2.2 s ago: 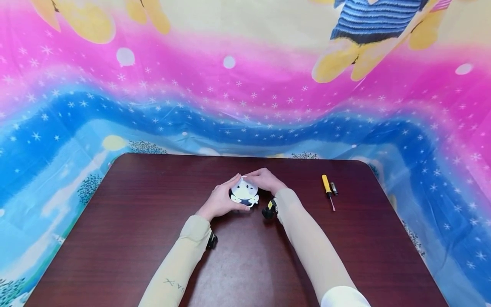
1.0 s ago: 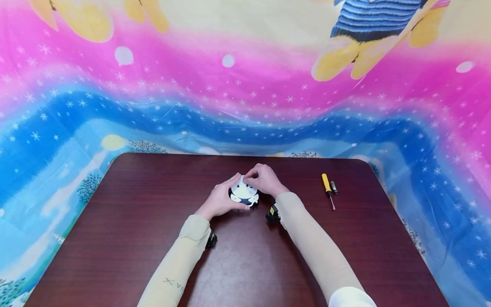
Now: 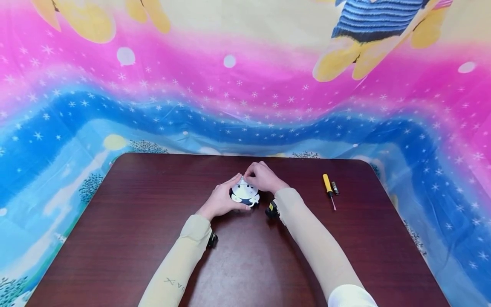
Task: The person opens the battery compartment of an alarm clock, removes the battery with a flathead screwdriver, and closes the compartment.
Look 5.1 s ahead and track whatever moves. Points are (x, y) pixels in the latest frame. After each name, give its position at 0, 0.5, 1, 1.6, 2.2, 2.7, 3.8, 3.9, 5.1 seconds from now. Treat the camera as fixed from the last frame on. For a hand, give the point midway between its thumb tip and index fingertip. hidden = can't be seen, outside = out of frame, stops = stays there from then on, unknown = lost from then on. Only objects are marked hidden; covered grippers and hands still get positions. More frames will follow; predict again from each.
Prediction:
right hand: (247, 180) (247, 179) (248, 180) (246, 179) (245, 180) (246, 179) (251, 185) (251, 186) (252, 190)

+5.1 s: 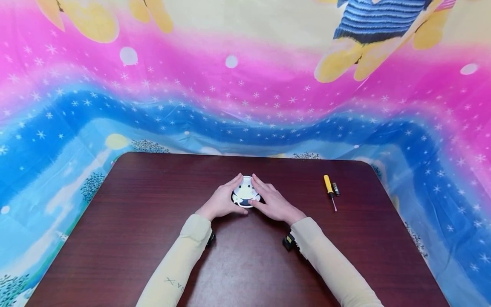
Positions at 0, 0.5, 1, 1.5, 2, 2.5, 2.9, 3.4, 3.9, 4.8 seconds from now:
light blue twin-bell alarm clock: (246, 192) (246, 191) (249, 187) (252, 186) (254, 182) (254, 180) (255, 179) (255, 179) (257, 183) (255, 188)
left hand: (248, 194) (248, 193) (249, 187) (251, 186) (251, 182) (250, 179) (252, 181) (251, 178) (249, 173) (248, 178)
right hand: (253, 190) (255, 196) (254, 190) (257, 188) (259, 183) (261, 181) (265, 180) (266, 174) (269, 173) (267, 177)

